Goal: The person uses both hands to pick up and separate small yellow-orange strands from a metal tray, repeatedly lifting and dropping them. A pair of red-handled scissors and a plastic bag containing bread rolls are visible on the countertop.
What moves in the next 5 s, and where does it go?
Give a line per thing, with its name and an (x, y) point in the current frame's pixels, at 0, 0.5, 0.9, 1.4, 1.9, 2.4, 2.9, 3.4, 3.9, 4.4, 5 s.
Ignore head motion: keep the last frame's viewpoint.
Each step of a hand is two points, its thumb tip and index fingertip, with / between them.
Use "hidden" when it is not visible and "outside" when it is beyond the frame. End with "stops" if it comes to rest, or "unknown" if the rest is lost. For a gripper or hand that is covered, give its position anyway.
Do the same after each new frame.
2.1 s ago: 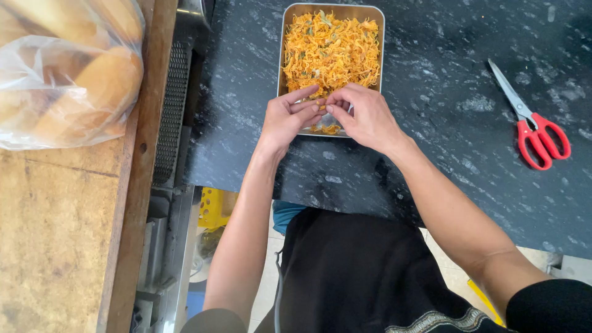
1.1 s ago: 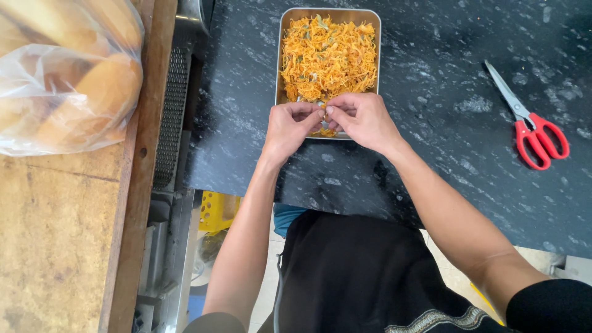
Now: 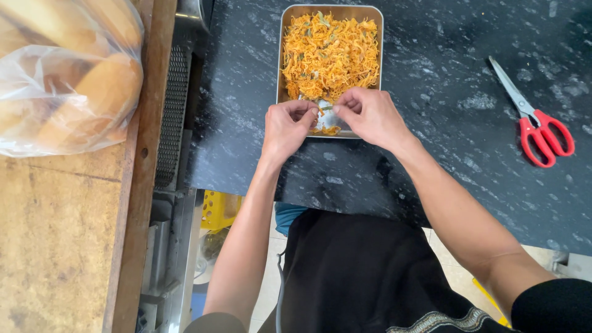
small greenish-orange strand clump: (324, 109) (326, 111) (324, 112) (324, 111) (314, 109) (314, 108) (320, 110) (317, 106) (322, 108) (322, 111) (319, 98)
left hand: (315, 109)/(316, 108) (322, 111)/(321, 109) (318, 113)/(317, 108) (322, 113)/(322, 111) (311, 109)/(311, 109) (307, 108)/(308, 109) (314, 112)/(315, 109) (310, 106)/(311, 107) (316, 108)/(316, 107) (310, 111)/(306, 109) (308, 93)/(314, 103)
right hand: (338, 111)/(341, 107) (331, 114)/(333, 112) (332, 111)/(333, 109) (327, 113)/(329, 109) (319, 106)/(321, 105) (324, 116)/(322, 109) (324, 112)/(323, 109) (328, 110)/(325, 105) (325, 112)/(327, 108) (338, 117)/(333, 111) (324, 97)/(325, 93)

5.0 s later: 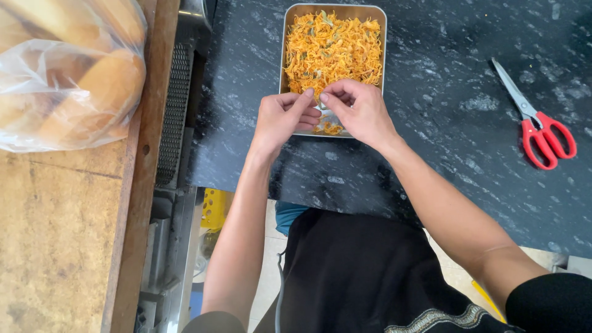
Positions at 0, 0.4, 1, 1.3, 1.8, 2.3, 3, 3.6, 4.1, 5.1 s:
left hand: (309, 93)/(315, 103) (315, 100)/(320, 103) (314, 109)/(317, 112) (304, 107)/(307, 111) (270, 91)/(276, 96) (287, 100)/(289, 98) (316, 105)/(319, 97) (325, 104)/(327, 101) (306, 95)/(311, 94) (299, 83)/(306, 80)
right hand: (324, 97)/(325, 93) (323, 97)/(319, 100) (322, 106)/(322, 108) (327, 113)/(328, 110) (302, 119)/(298, 114) (342, 110)/(337, 104) (331, 110)/(330, 106) (337, 107)/(336, 105) (343, 93)/(340, 94) (340, 68)/(343, 41)

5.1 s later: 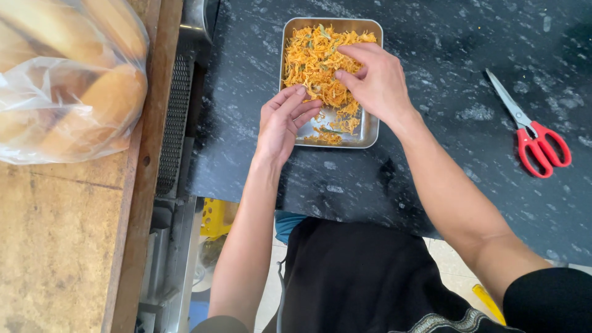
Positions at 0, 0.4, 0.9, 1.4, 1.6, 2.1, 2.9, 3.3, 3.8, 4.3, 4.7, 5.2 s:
thin yellow-orange strand clump: (337, 65) (321, 101) (317, 106) (328, 109) (327, 107) (324, 109) (323, 109) (322, 109) (325, 110) (323, 112) (325, 114) (327, 116)
left hand: (299, 91)/(306, 87) (321, 108)/(320, 101) (306, 107)/(308, 105) (326, 115)/(329, 111) (325, 112)/(327, 110) (324, 116)/(325, 117) (323, 115)/(324, 116) (313, 110)/(314, 107) (324, 115)/(326, 112) (320, 115)/(321, 113) (324, 121)/(326, 119) (322, 118)/(323, 115)
right hand: (339, 76)/(341, 50) (327, 106)/(327, 103) (334, 103)/(332, 105) (336, 105)/(335, 107) (334, 105)/(333, 106) (332, 115)/(333, 110) (330, 113)/(331, 109) (339, 108)/(341, 107) (330, 113)/(330, 106) (342, 116)/(339, 107) (328, 116)/(326, 110) (342, 114)/(341, 106)

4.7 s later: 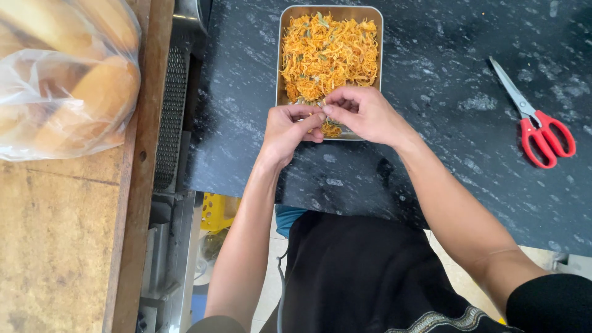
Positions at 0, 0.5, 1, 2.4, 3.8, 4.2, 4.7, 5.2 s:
left hand: (322, 116)/(324, 113) (319, 112)/(321, 110) (321, 113)/(321, 114) (323, 105)/(327, 101) (324, 107)/(325, 109) (309, 105)/(311, 104) (321, 111)/(323, 108) (324, 119)/(326, 117)
right hand: (325, 110)/(324, 104) (340, 108)/(339, 100) (332, 113)/(333, 108) (335, 105)/(335, 102) (334, 106)/(336, 102) (349, 94)/(350, 92) (333, 102)/(334, 99) (330, 114)/(328, 109)

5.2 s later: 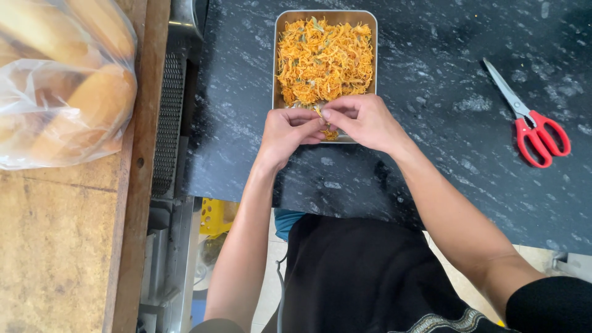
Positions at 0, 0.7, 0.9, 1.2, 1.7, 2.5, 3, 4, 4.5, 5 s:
thick pale yellow strand clump: hidden hidden hidden hidden hidden hidden (334, 101) (327, 102) (308, 90) (317, 100)
left hand: (321, 119)/(324, 117) (313, 111)/(318, 108) (317, 111)/(320, 106) (318, 112)/(320, 109) (323, 110)/(324, 109) (321, 120)/(318, 119) (329, 109)/(331, 89) (314, 93)/(322, 93) (295, 90)/(299, 91) (295, 89)/(304, 95)
right hand: (328, 115)/(325, 110) (337, 106)/(334, 97) (332, 112)/(332, 108) (331, 113)/(333, 109) (335, 115)/(335, 110) (355, 124)/(345, 115) (341, 102)/(335, 99) (335, 97)/(336, 96) (338, 105)/(335, 99) (331, 109)/(334, 109)

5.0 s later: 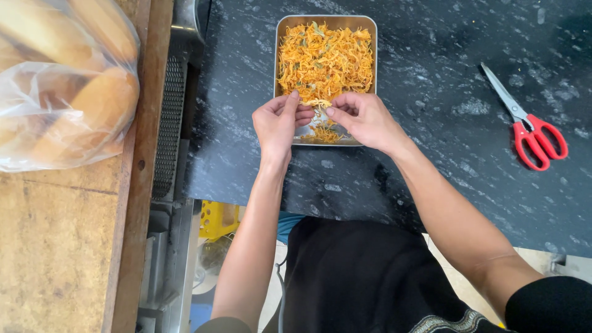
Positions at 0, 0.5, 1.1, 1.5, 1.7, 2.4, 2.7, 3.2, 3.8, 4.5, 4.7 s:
thick pale yellow strand clump: (315, 103) (291, 96) (329, 108) (314, 108) (327, 104) (323, 110) (326, 113) (329, 113) (323, 111) (318, 121) (316, 117)
left hand: (294, 92)/(303, 98) (277, 88)/(287, 95) (325, 111)/(328, 110) (308, 104)/(312, 102) (320, 108)/(321, 102) (319, 113)/(323, 117) (326, 120)/(332, 121) (326, 116)/(331, 117) (323, 114)/(324, 118) (313, 121)/(307, 126) (312, 117)/(307, 120)
right hand: (329, 112)/(332, 112) (338, 115)/(336, 110) (335, 111)/(334, 108) (349, 91)/(347, 89) (342, 101)/(338, 99) (342, 106)/(335, 100) (331, 113)/(332, 107) (333, 108)/(334, 105) (330, 113)/(330, 107) (342, 128)/(338, 120) (342, 120)/(336, 114)

